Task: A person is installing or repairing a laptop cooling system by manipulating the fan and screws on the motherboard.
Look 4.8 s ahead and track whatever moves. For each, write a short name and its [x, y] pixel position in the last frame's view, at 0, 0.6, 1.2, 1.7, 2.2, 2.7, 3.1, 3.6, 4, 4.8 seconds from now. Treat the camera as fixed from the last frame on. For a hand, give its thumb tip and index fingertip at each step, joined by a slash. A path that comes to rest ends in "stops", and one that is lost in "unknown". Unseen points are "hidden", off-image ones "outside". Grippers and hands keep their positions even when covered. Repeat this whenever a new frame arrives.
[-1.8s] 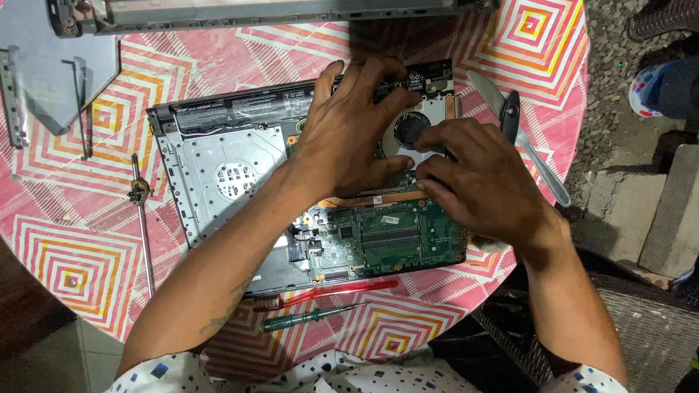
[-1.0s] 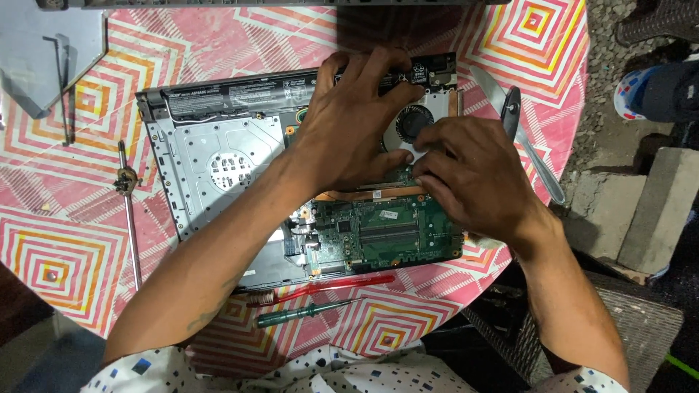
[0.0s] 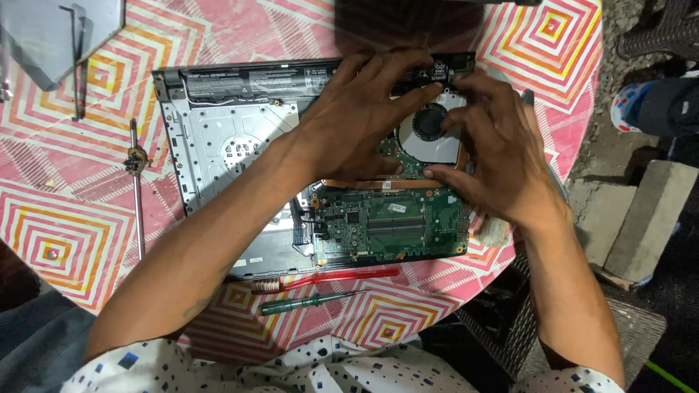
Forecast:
long screwdriver with blue and white handle: [140, 227] [140, 227] [140, 227] [140, 227] [140, 227] [140, 227] [140, 227] [140, 227] [132, 258] [449, 259]
small ring magnet covered in screws: [135, 160] [135, 160] [135, 160] [135, 160] [135, 160] [135, 160] [135, 160] [135, 160] [86, 181] [275, 178]
left hand: [388, 170]/[439, 86] [399, 162]/[436, 87] [409, 151]/[439, 91] [408, 156]/[437, 91] [406, 155]/[437, 89] [423, 161]/[444, 117] [131, 168]/[127, 144] [130, 212]/[105, 200] [81, 212]/[71, 224] [271, 225]/[264, 223]
right hand: [427, 174]/[451, 124] [480, 154]/[497, 123] [437, 156]/[463, 130] [439, 156]/[463, 130] [441, 155]/[462, 131] [481, 170]/[494, 144] outside outside [284, 336]/[281, 330] [383, 268]/[374, 243]

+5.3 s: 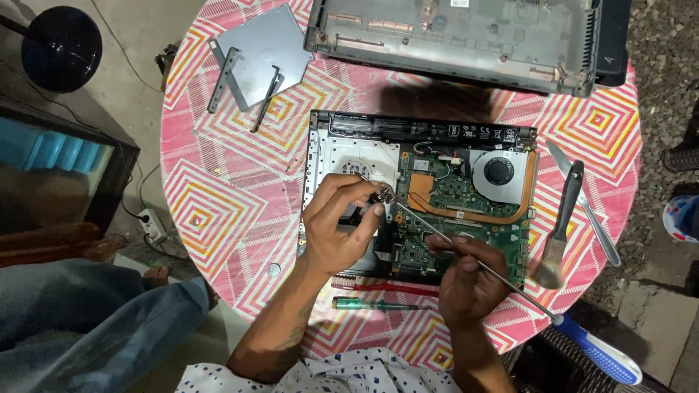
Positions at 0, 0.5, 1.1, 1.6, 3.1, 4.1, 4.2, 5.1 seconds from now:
long screwdriver with blue and white handle: [516, 289] [523, 281] [519, 287] [485, 308] [504, 272] [524, 290] [522, 290] [510, 304]
left hand: [377, 202]/[375, 186] [381, 201]/[381, 190] [385, 199]/[385, 195] [380, 192]/[383, 190] [376, 196]/[376, 198] [381, 207]/[388, 201] [381, 203]/[390, 199] [390, 206]/[395, 210]
right hand: [470, 261]/[460, 242] [477, 254]/[462, 239] [467, 255]/[455, 240] [449, 262]/[436, 245] [473, 246]/[452, 233] [475, 254]/[451, 245] [475, 254]/[451, 243] [462, 258]/[446, 246]

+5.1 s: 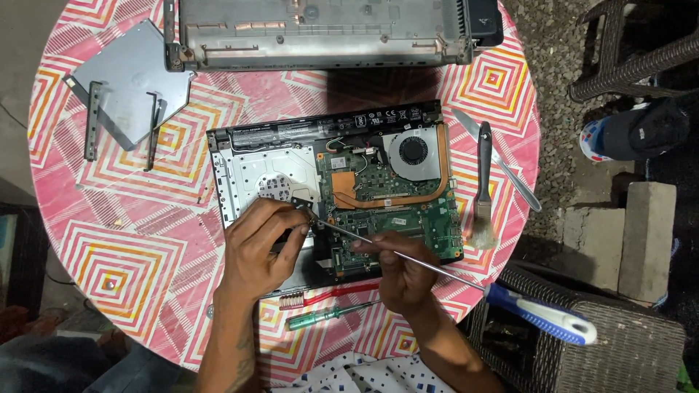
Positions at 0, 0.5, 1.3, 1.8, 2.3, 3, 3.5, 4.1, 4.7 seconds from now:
long screwdriver with blue and white handle: [453, 276] [458, 259] [462, 255] [485, 248] [491, 249] [500, 265] [465, 284] [462, 282] [457, 281]
small ring magnet covered in screws: [309, 216] [312, 218] [316, 209] [354, 210] [355, 219] [387, 235] [344, 276] [342, 277] [338, 273]
left hand: [303, 222]/[310, 223] [306, 222]/[305, 225] [293, 225]/[299, 223] [289, 215]/[298, 219] [295, 218]/[301, 225] [207, 252]/[222, 249] [274, 278]/[280, 275] [292, 279]/[295, 275] [286, 273]/[291, 274]
right hand: [388, 254]/[372, 244] [395, 241]/[379, 233] [411, 236]/[393, 229] [466, 242]/[442, 232] [469, 244]/[443, 237] [496, 263]/[483, 259] [459, 284]/[450, 278] [451, 278]/[442, 282] [434, 279]/[428, 274]

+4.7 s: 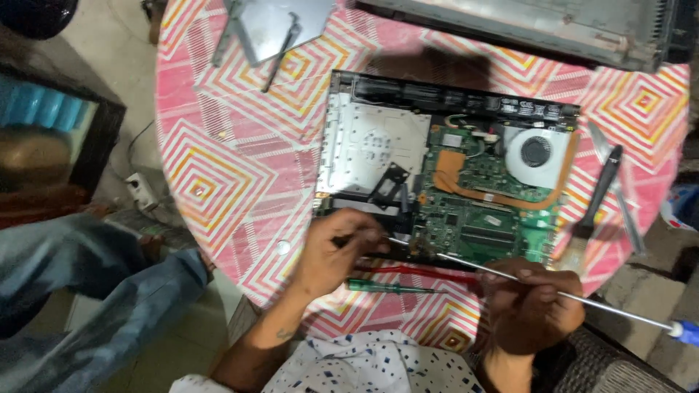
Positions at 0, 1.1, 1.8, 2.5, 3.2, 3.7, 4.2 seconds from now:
long screwdriver with blue and white handle: [570, 297] [577, 294] [582, 298] [568, 317] [569, 316] [572, 314] [582, 337]
small ring magnet covered in screws: [428, 249] [416, 248] [414, 255] [405, 253] [404, 253] [407, 256] [408, 260]
left hand: [376, 232]/[381, 235] [280, 176]/[277, 172] [417, 270]/[416, 250] [402, 252]/[407, 252] [406, 255]/[413, 244] [407, 257]/[412, 255] [369, 223]/[377, 217]
right hand: [547, 287]/[528, 280] [531, 274]/[514, 274] [526, 279]/[507, 276] [488, 289]/[476, 279] [494, 289]/[481, 278] [491, 287]/[477, 279] [515, 312]/[495, 297]

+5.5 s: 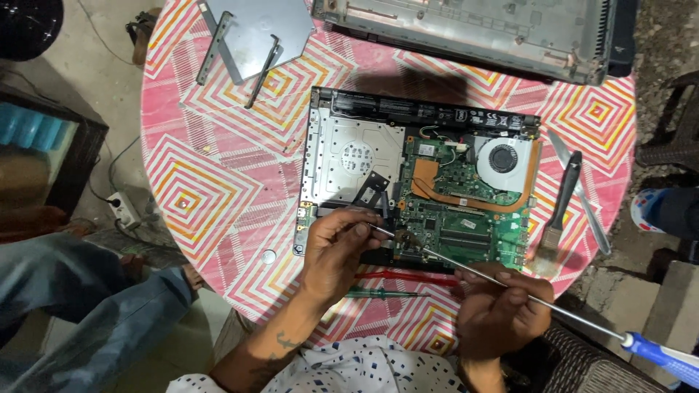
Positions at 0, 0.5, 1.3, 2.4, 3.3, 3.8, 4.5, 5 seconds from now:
long screwdriver with blue and white handle: [546, 305] [618, 292] [623, 213] [617, 209] [629, 215] [621, 216] [602, 208] [601, 197]
small ring magnet covered in screws: [408, 241] [464, 236] [485, 181] [477, 182] [474, 190] [473, 193] [470, 193] [467, 193]
left hand: [367, 229]/[372, 220] [406, 225]/[418, 194] [393, 193]/[416, 172] [410, 200]/[424, 185] [425, 216]/[441, 198] [429, 217]/[440, 199] stops
right hand: [522, 290]/[506, 278] [606, 293]/[586, 277] [601, 210]/[583, 204] [572, 197]/[542, 196] [590, 206]/[553, 202] [576, 206]/[542, 204] [539, 198]/[518, 197] [487, 185]/[494, 187]

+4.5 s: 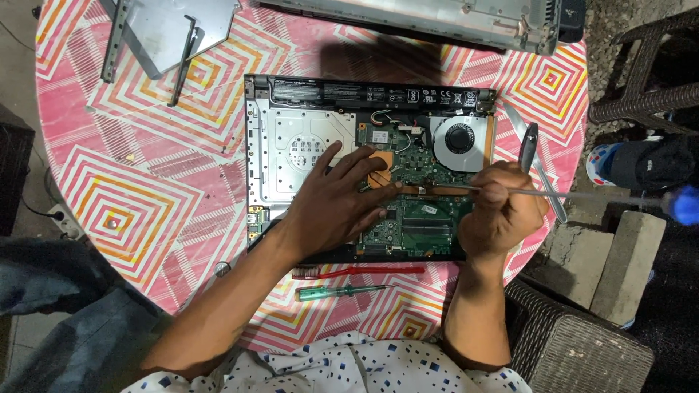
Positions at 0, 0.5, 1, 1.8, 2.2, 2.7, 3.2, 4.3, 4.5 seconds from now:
long screwdriver with blue and white handle: [557, 194] [555, 185] [555, 174] [551, 185] [554, 168] [549, 167] [525, 178] [514, 182] [517, 180]
right hand: [494, 190]/[475, 186] [442, 179]/[450, 178] [453, 178]/[444, 173] [435, 181]/[437, 188] [446, 183]/[445, 176] [436, 176]/[438, 176] [455, 177]/[442, 171] [451, 173]/[450, 179] [454, 168]/[452, 187]

